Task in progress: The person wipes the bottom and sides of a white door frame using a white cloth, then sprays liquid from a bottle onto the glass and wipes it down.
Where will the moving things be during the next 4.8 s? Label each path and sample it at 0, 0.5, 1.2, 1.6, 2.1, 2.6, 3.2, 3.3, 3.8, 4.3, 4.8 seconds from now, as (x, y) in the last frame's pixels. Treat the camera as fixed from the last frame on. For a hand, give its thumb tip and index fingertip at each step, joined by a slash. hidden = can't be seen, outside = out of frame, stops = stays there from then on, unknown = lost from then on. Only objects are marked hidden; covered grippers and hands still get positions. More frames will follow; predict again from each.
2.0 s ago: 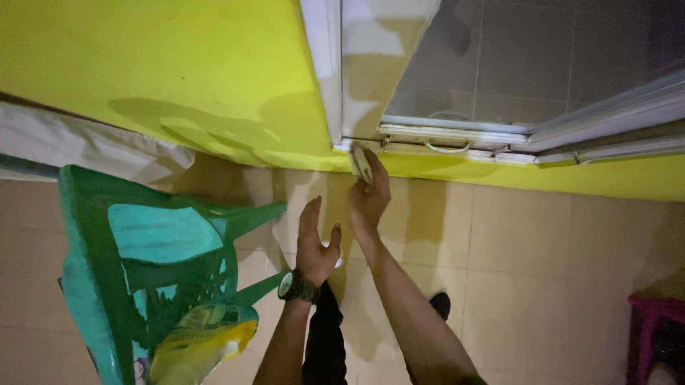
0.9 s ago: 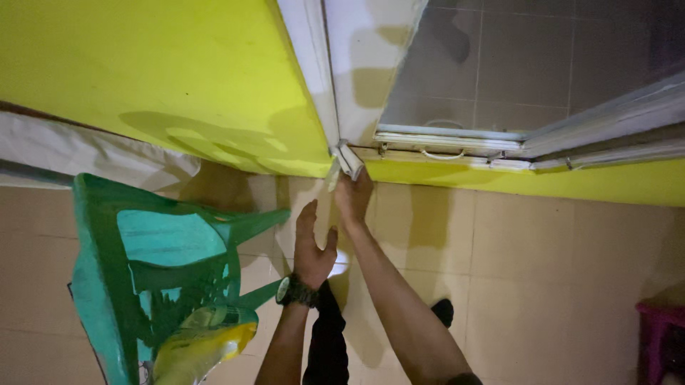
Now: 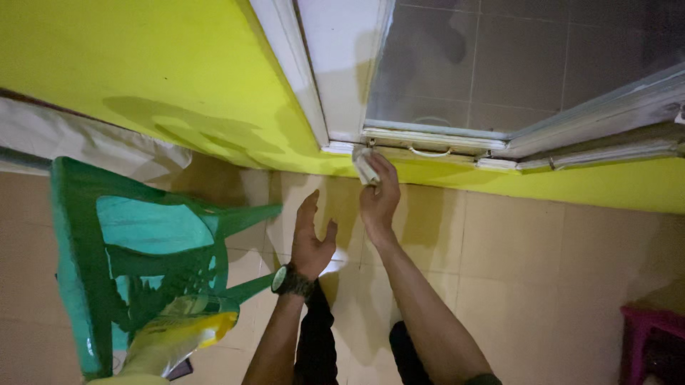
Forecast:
folded white cloth: (366, 166) (370, 166) (388, 165) (374, 164) (386, 157) (416, 159) (491, 175) (493, 171) (441, 161) (452, 167) (437, 164)
left hand: (332, 221)/(316, 191) (338, 223)/(322, 192) (345, 225)/(330, 193) (344, 222)/(330, 191) (346, 222)/(335, 189) (350, 223)/(337, 190) (375, 227)/(365, 193) (376, 228)/(366, 194) (373, 226)/(365, 191) (371, 226)/(362, 192) (377, 227)/(369, 192)
right hand: (376, 189)/(367, 157) (378, 193)/(364, 161) (383, 170)/(393, 152) (368, 168)/(375, 151) (390, 179)/(379, 149) (415, 179)/(410, 147) (490, 189)/(502, 162) (489, 191)/(502, 160) (436, 179)/(442, 147) (450, 181)/(450, 156) (435, 182)/(436, 152)

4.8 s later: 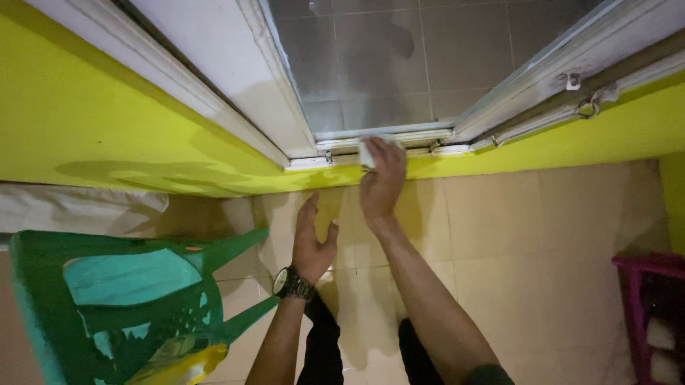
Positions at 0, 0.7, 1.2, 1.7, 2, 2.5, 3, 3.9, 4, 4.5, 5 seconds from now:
folded white cloth: (371, 152) (381, 157) (388, 159) (378, 165) (384, 162) (380, 164) (377, 167) (359, 167) (361, 165) (397, 165) (357, 170)
right hand: (375, 168)/(367, 140) (388, 179)/(378, 147) (396, 180)/(390, 147) (383, 189)/(376, 158) (387, 182)/(378, 156) (386, 186)/(374, 159) (384, 189)/(372, 162) (366, 190)/(351, 162) (368, 188)/(354, 159) (401, 188)/(393, 157) (363, 189)/(354, 157)

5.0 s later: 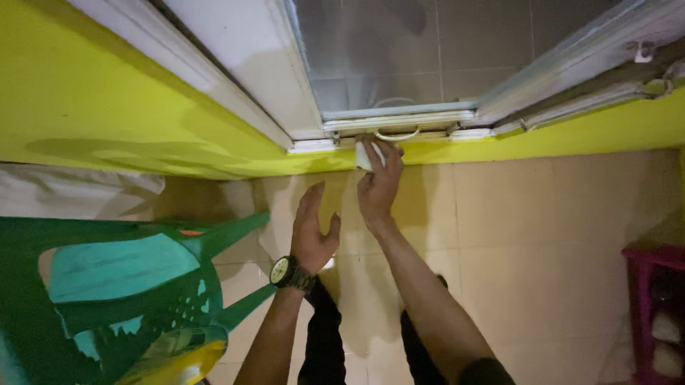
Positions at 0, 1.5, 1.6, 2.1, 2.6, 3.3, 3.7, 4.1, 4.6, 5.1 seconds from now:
folded white cloth: (368, 154) (403, 151) (415, 151) (433, 163) (441, 154) (442, 155) (438, 163) (449, 159) (448, 156) (442, 158)
left hand: (335, 215)/(321, 182) (347, 217)/(332, 183) (350, 216)/(335, 184) (373, 216)/(363, 180) (386, 204)/(383, 161) (391, 196)/(392, 148) (389, 198)/(390, 149) stops
right hand: (374, 175)/(366, 141) (409, 177)/(398, 143) (420, 177)/(416, 139) (436, 185)/(440, 151) (444, 171)/(449, 142) (443, 182)/(444, 147) (440, 184)/(432, 157) (449, 186)/(443, 151) (451, 177)/(442, 149) (446, 186)/(437, 153)

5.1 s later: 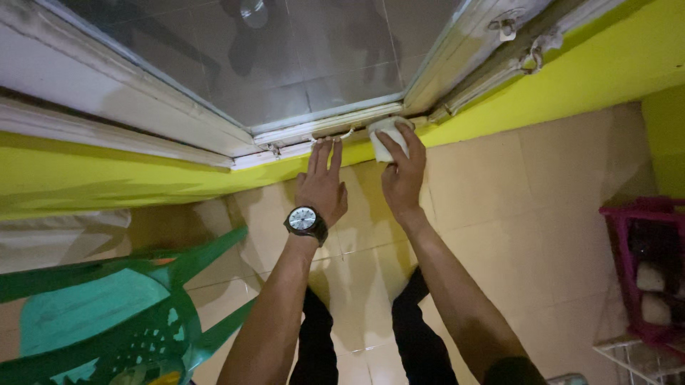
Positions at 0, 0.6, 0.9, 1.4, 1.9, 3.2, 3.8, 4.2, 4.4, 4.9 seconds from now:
folded white cloth: (387, 139) (412, 142) (384, 161) (353, 143) (320, 144) (182, 304) (139, 288) (150, 296) (146, 301) (197, 266)
spray bottle with white nozzle: (161, 380) (161, 380) (161, 380) (161, 380) (161, 380) (161, 380) (82, 313) (105, 287) (92, 298) (67, 339)
left hand: (341, 188)/(335, 139) (344, 189)/(337, 138) (349, 183)/(341, 143) (316, 198)/(298, 164) (294, 222)/(270, 190) outside outside (41, 373)/outside outside outside
right hand: (397, 166)/(381, 134) (418, 160)/(418, 129) (393, 184)/(387, 150) (364, 167)/(354, 131) (336, 166)/(312, 139) (212, 306)/(167, 295) (159, 289)/(121, 278) (173, 296)/(133, 287) (175, 304)/(128, 292) (209, 271)/(178, 254)

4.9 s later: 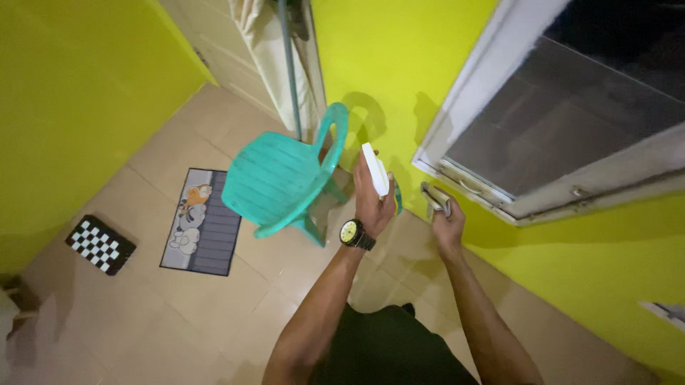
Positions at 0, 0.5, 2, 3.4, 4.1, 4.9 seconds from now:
folded white cloth: (436, 200) (491, 217) (480, 219) (534, 212) (542, 201) (583, 171)
spray bottle with white nozzle: (381, 184) (428, 211) (416, 227) (446, 204) (462, 193) (502, 151)
left hand: (391, 176)/(365, 149) (466, 187)/(448, 155) (448, 193)/(441, 187) (496, 166)/(482, 158) (524, 157)/(509, 145) (592, 108)/(570, 89)
right hand: (438, 205)/(435, 191) (494, 220)/(492, 209) (481, 229)/(480, 216) (532, 223)/(532, 204) (542, 217)/(538, 203) (581, 181)/(585, 162)

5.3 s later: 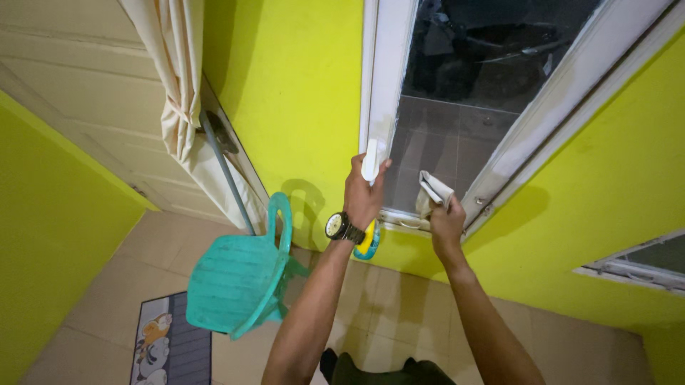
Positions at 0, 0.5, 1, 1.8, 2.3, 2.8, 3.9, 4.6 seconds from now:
folded white cloth: (432, 192) (433, 178) (430, 164) (427, 147) (429, 133) (429, 131) (444, 83) (473, 7)
spray bottle with white nozzle: (368, 205) (372, 179) (368, 152) (370, 134) (369, 120) (372, 101) (379, 55) outside
left hand: (387, 164)/(371, 156) (391, 137)/(374, 128) (392, 114)/(373, 100) (395, 95)/(373, 81) (395, 82)/(372, 66) (400, 60)/(374, 42) (417, 18)/outside outside
right hand: (434, 198)/(434, 187) (433, 183)/(432, 171) (427, 168)/(428, 153) (425, 153)/(427, 139) (427, 136)/(431, 122) (427, 135)/(431, 123) (440, 87)/(449, 70) (464, 17)/outside

